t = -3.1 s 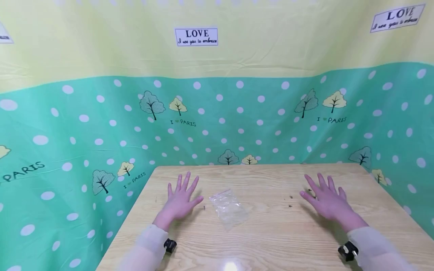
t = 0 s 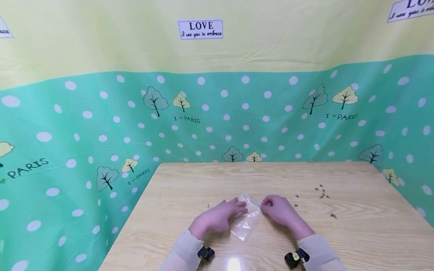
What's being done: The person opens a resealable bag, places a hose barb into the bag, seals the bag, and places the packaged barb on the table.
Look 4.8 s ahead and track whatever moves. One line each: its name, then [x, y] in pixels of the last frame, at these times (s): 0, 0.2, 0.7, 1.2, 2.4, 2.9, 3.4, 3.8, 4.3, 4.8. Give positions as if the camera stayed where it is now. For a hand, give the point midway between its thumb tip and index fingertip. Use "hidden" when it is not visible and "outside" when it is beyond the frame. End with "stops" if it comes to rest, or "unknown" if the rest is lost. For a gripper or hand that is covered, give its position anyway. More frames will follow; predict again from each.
clear resealable plastic bag: [247, 217] [249, 215] [252, 208] [251, 210] [251, 209] [254, 209] [253, 209] [252, 208] [252, 211] [252, 212]
left hand: [233, 218] [240, 215] [245, 218] [237, 218] [244, 210] [250, 210] [248, 213] [252, 210] stops

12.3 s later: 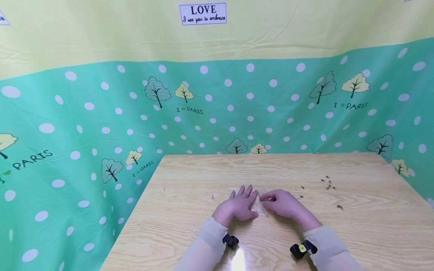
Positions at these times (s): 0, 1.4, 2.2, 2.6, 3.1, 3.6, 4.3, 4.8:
left hand: [256, 204] [258, 201] [260, 204] [260, 204] [261, 206] [260, 206] [264, 208] [264, 209]

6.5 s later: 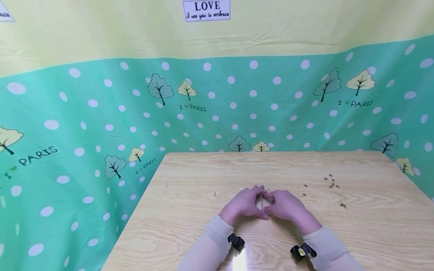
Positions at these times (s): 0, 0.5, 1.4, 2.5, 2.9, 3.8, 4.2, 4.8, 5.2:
right hand: [263, 206] [267, 200] [330, 196] [346, 208] stops

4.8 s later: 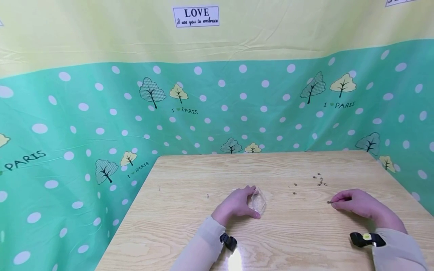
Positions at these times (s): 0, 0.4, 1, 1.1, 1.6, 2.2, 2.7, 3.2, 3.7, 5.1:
small metal hose barb: [332, 202] [333, 202] [336, 199] [334, 197] [305, 193] [277, 199] [266, 197] [262, 196] [261, 196] hidden
right hand: [332, 204] [334, 204] [337, 199] [334, 198] [305, 196] [277, 202] [266, 199] [263, 199] stops

